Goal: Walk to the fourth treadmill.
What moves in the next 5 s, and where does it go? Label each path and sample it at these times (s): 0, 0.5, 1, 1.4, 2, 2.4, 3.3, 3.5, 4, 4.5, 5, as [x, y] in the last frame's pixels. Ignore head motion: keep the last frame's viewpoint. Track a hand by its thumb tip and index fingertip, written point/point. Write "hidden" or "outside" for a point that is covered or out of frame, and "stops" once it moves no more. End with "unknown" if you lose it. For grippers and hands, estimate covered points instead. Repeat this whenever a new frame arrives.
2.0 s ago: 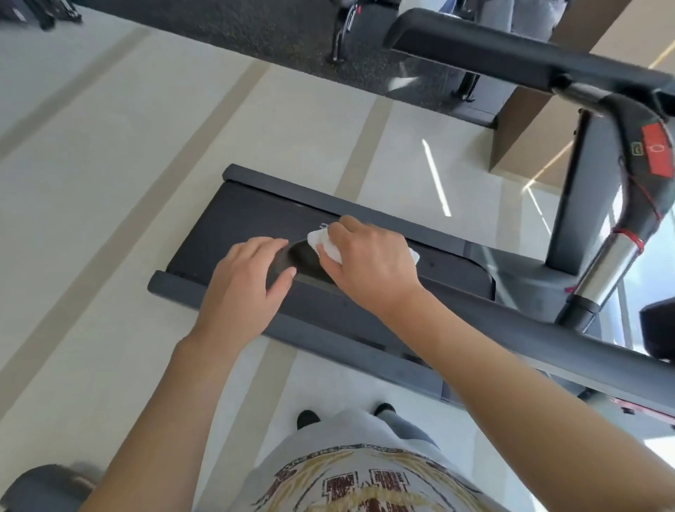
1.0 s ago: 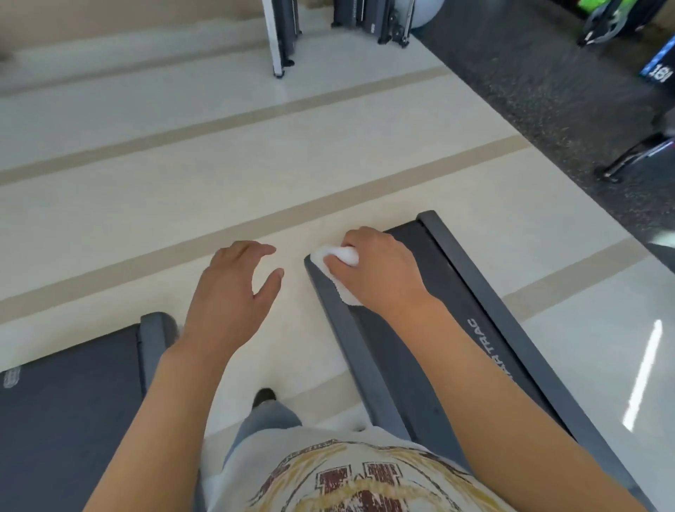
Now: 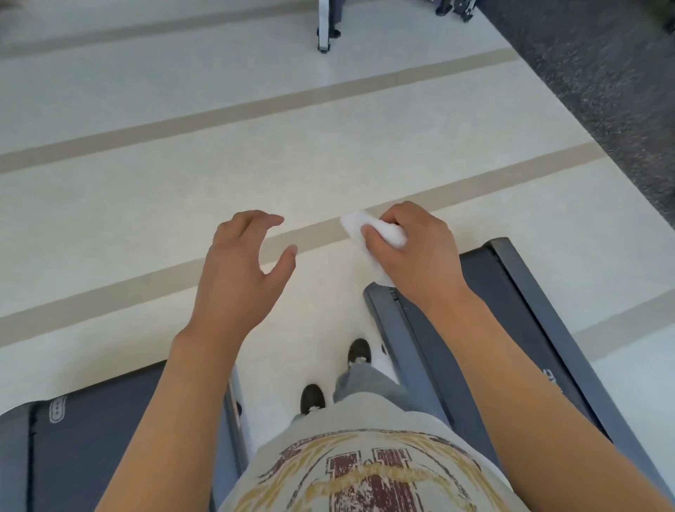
white cleaning cloth: [376, 236] [412, 147] [418, 102] [385, 39] [400, 12] [482, 2] outside outside outside outside outside
left hand: [288, 247]/[281, 222] [350, 148]/[345, 129] [373, 99]/[371, 87] [348, 31]/[351, 22] [367, 4]/outside outside outside outside outside outside outside
right hand: [371, 227]/[384, 241] [406, 136]/[416, 146] [418, 93]/[426, 104] [389, 30]/[395, 43] [403, 5]/[408, 16] outside/[489, 6] outside outside outside outside outside

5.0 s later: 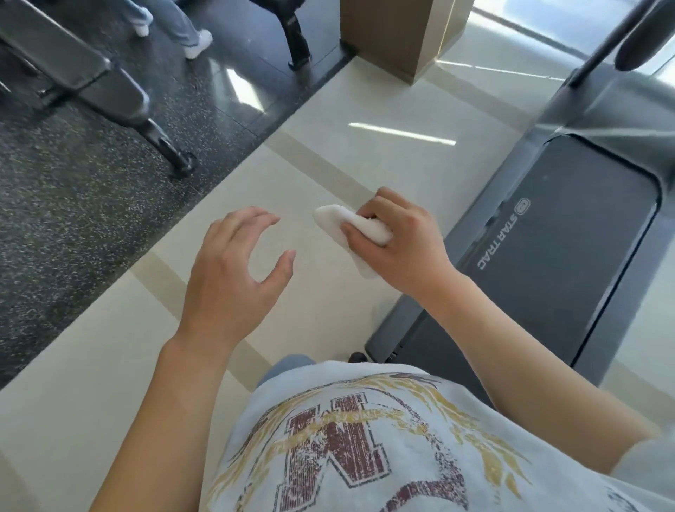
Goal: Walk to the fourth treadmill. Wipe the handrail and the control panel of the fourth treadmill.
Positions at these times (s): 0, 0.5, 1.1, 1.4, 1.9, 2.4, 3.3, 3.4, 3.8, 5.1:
white cleaning cloth: [352, 229] [406, 139] [389, 45] [404, 34] [501, 23] outside outside outside outside outside
left hand: [286, 250]/[273, 219] [343, 139]/[342, 116] [337, 23]/[346, 10] [354, 4]/outside outside outside outside outside outside outside
right hand: [349, 222]/[362, 226] [403, 134]/[413, 144] [386, 39]/[394, 54] [405, 25]/[411, 40] [509, 9]/[510, 31] outside/[672, 8] outside outside outside outside

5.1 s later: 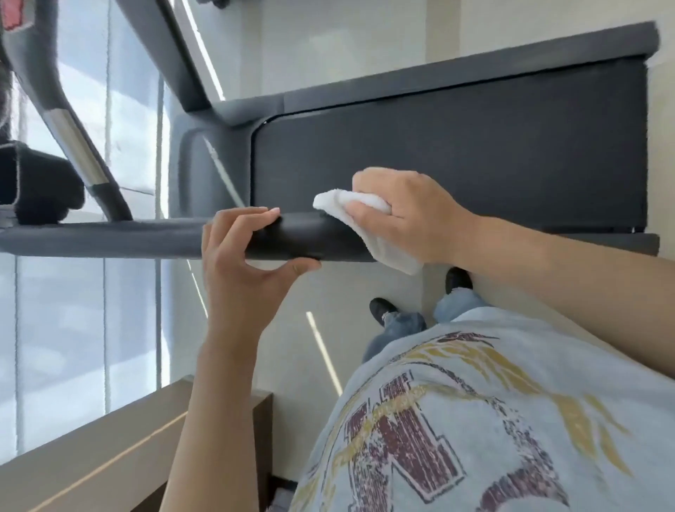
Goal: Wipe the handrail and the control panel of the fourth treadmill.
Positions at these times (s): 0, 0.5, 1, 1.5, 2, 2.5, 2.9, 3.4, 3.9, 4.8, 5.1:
white cleaning cloth: [363, 220] [320, 211] [323, 218] [371, 227] [283, 222] [301, 240] [205, 228] [272, 234] [128, 219] [124, 229] [153, 232]
left hand: [317, 261]/[277, 218] [320, 264]/[277, 223] [319, 264]/[278, 222] [300, 264]/[276, 219] [210, 254]/[203, 219] [212, 257]/[206, 229] [212, 255]/[192, 220] [225, 259]/[200, 224] [143, 255]/[123, 227] [127, 257]/[104, 229] [129, 255]/[108, 231]
right hand: [348, 200]/[381, 215] [312, 197]/[347, 207] [289, 196]/[328, 204] [363, 197]/[393, 226] [296, 214]/[303, 246] [307, 222]/[321, 252] [191, 207]/[212, 225] [255, 225]/[283, 225] [135, 227]/[145, 232] [115, 207]/[128, 222] [146, 213]/[163, 228]

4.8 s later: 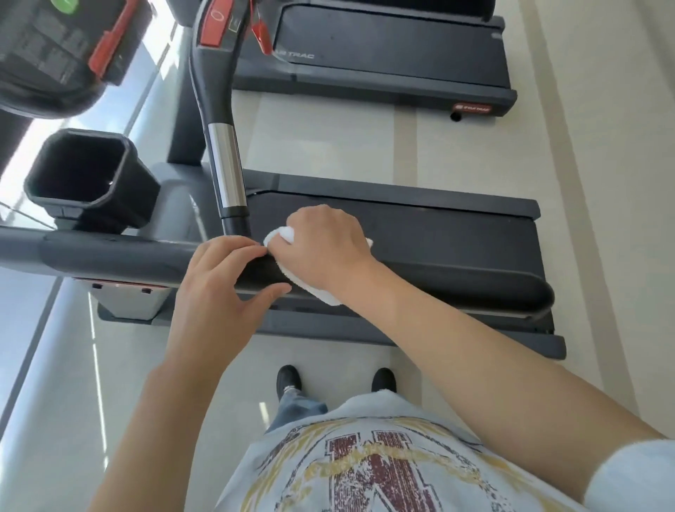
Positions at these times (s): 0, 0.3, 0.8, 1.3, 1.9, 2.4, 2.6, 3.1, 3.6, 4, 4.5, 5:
white cleaning cloth: [290, 257] [345, 264] [298, 269] [431, 273] [538, 278] [512, 261] [439, 255] [292, 242] [142, 237] [259, 271] [143, 257] [208, 256]
left hand: [281, 288]/[263, 253] [281, 287]/[260, 255] [281, 286]/[262, 253] [402, 297]/[392, 263] [505, 307]/[498, 271] [447, 302]/[444, 267] [394, 294]/[387, 263] [230, 278]/[226, 255] [150, 279]/[131, 244] [155, 275]/[130, 248] [153, 276]/[122, 242] [157, 274]/[123, 246]
right hand: [283, 232]/[308, 249] [342, 243]/[366, 261] [272, 234]/[294, 246] [418, 248]/[438, 264] [537, 257]/[562, 275] [511, 258]/[548, 276] [441, 253]/[464, 270] [300, 242]/[316, 258] [135, 237]/[160, 236] [258, 263]/[272, 260] [126, 254]/[150, 245] [191, 240]/[224, 246]

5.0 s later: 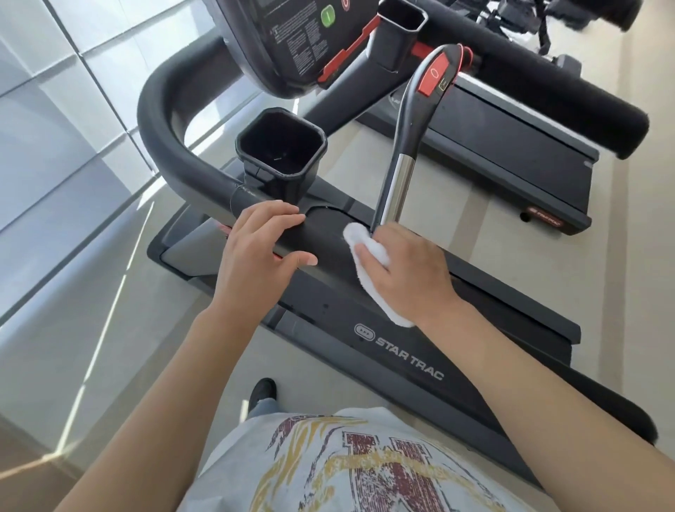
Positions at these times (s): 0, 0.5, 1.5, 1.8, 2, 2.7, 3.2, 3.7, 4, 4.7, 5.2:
white cleaning cloth: [368, 262] [334, 243] [210, 184] [230, 203] [187, 161] [276, 247] [375, 298] [517, 350] [567, 384] [389, 273] [243, 183]
left hand: [311, 256]/[297, 221] [252, 229]/[234, 189] [198, 192]/[177, 150] [200, 190]/[179, 152] [197, 191]/[176, 148] [240, 233]/[250, 203] [343, 268]/[344, 249] [438, 298]/[436, 293] [448, 299]/[445, 298] [312, 240]/[323, 231] [213, 150]/[227, 149]
right hand: [364, 242]/[384, 258] [327, 220]/[349, 241] [210, 178]/[227, 180] [231, 197]/[244, 198] [169, 143]/[194, 147] [301, 235]/[289, 241] [398, 287]/[387, 292] [514, 354]/[527, 342] [560, 402]/[575, 376] [375, 272]/[400, 270] [234, 183]/[261, 187]

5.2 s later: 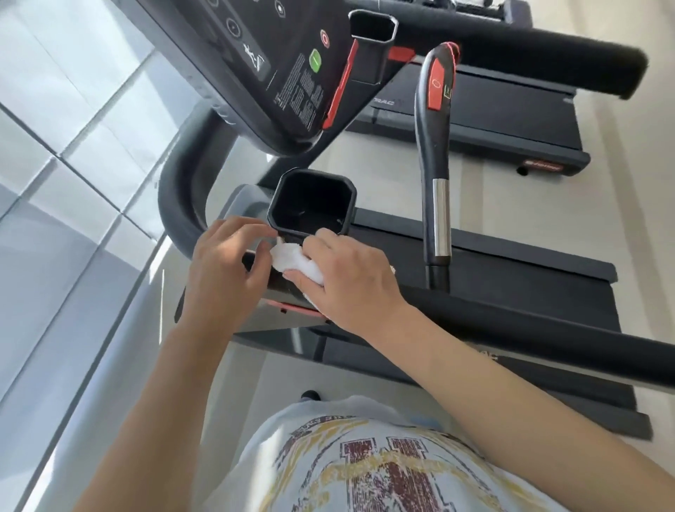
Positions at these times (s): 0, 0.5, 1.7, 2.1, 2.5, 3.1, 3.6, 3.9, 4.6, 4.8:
white cleaning cloth: [297, 263] [354, 223] [274, 212] [316, 248] [267, 218] [341, 217] [341, 254] [418, 304] [437, 241] [427, 234]
left hand: [258, 241]/[270, 233] [254, 229]/[266, 230] [242, 238]/[255, 244] [241, 245]/[252, 246] [244, 245]/[244, 244] [261, 252]/[263, 259] [269, 254]/[265, 267] [314, 266]/[322, 270] [396, 256]/[400, 263] [392, 253]/[397, 263]
right hand: [290, 268]/[314, 260] [342, 211]/[362, 211] [256, 217]/[284, 211] [315, 246]/[339, 241] [254, 219]/[275, 214] [334, 196]/[353, 207] [342, 251]/[371, 266] [412, 293]/[453, 316] [430, 237]/[450, 229] [424, 234]/[438, 225]

